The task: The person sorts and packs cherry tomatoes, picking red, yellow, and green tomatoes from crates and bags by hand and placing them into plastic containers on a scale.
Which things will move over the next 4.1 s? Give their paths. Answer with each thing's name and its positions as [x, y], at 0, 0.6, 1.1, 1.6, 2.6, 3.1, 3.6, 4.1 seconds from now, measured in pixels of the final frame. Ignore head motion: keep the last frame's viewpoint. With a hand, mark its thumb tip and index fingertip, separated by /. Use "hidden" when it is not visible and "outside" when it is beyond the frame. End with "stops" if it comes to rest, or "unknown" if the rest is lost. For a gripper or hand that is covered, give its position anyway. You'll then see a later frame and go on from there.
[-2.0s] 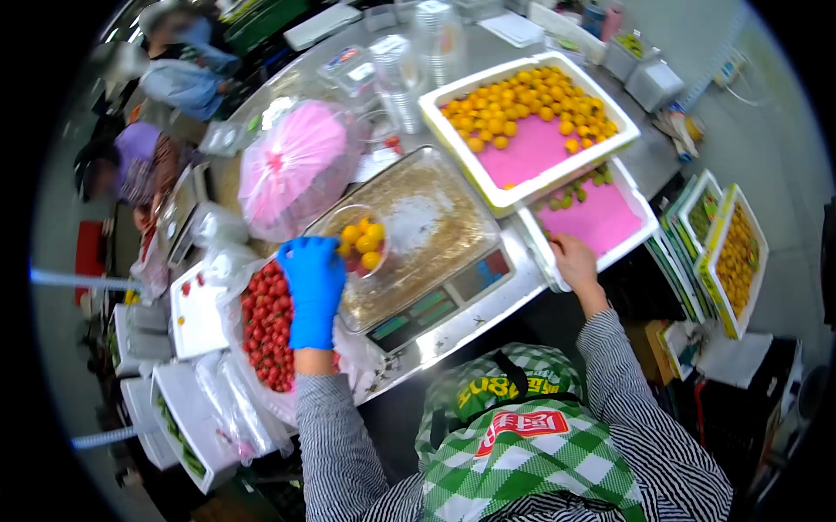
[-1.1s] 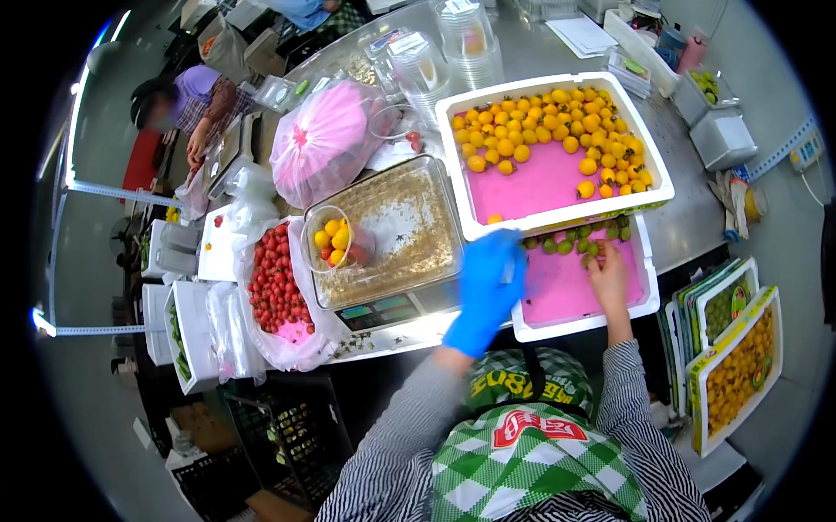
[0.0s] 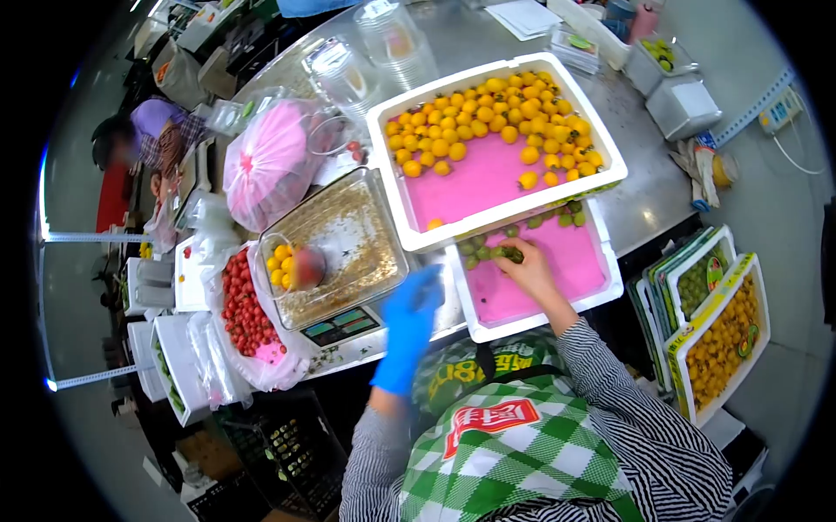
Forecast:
handful of green cherry tomatoes: hidden [487, 249] [489, 248] [504, 277] [492, 279] [503, 300] [484, 297] [474, 300]
left hand: [431, 289]/[428, 267] [498, 262]/[463, 237] [497, 260]/[472, 244] [478, 256]/[498, 250] [466, 263]/[488, 258] [503, 275]/[513, 272] [478, 280]/[492, 277] [464, 289]/[479, 279]
right hand: [497, 260]/[500, 246] [505, 228]/[491, 232] [497, 232]/[489, 234] [526, 264]/[522, 242] [524, 266]/[513, 261] [526, 264]/[512, 263] [547, 381]/[567, 375] [520, 258]/[534, 231]

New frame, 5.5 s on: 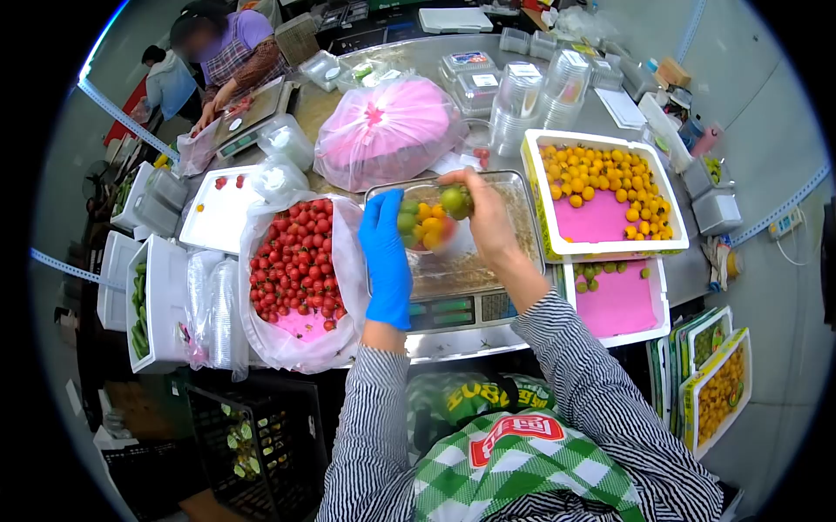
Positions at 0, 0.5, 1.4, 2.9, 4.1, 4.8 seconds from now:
small handful of green cherry tomatoes: [456, 201] [436, 226] [436, 226] hidden hidden hidden
single green cherry tomato: hidden hidden hidden [472, 311] [435, 333] hidden
left hand: [390, 203]/[399, 196] [285, 276]/[310, 265] [298, 333]/[321, 324] [456, 309]/[469, 303] [426, 319]/[448, 337] [391, 251]/[380, 237]
right hand: [476, 174]/[445, 187] [589, 263]/[572, 275] [460, 232]/[453, 212] [488, 265]/[490, 282] [421, 302]/[421, 283] [474, 239]/[474, 219]

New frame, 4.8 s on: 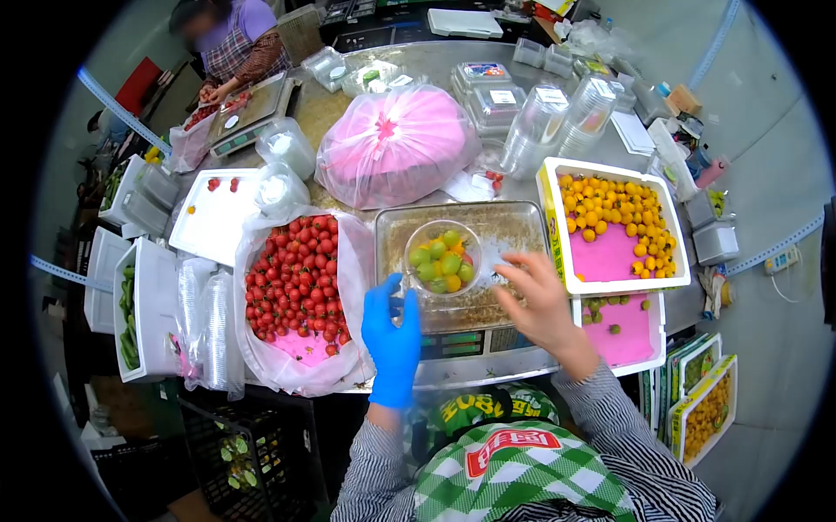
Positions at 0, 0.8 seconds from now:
left hand: [413, 297]/[401, 280] [436, 275]/[418, 260]
right hand: [504, 292]/[505, 272] [474, 251]/[468, 228]

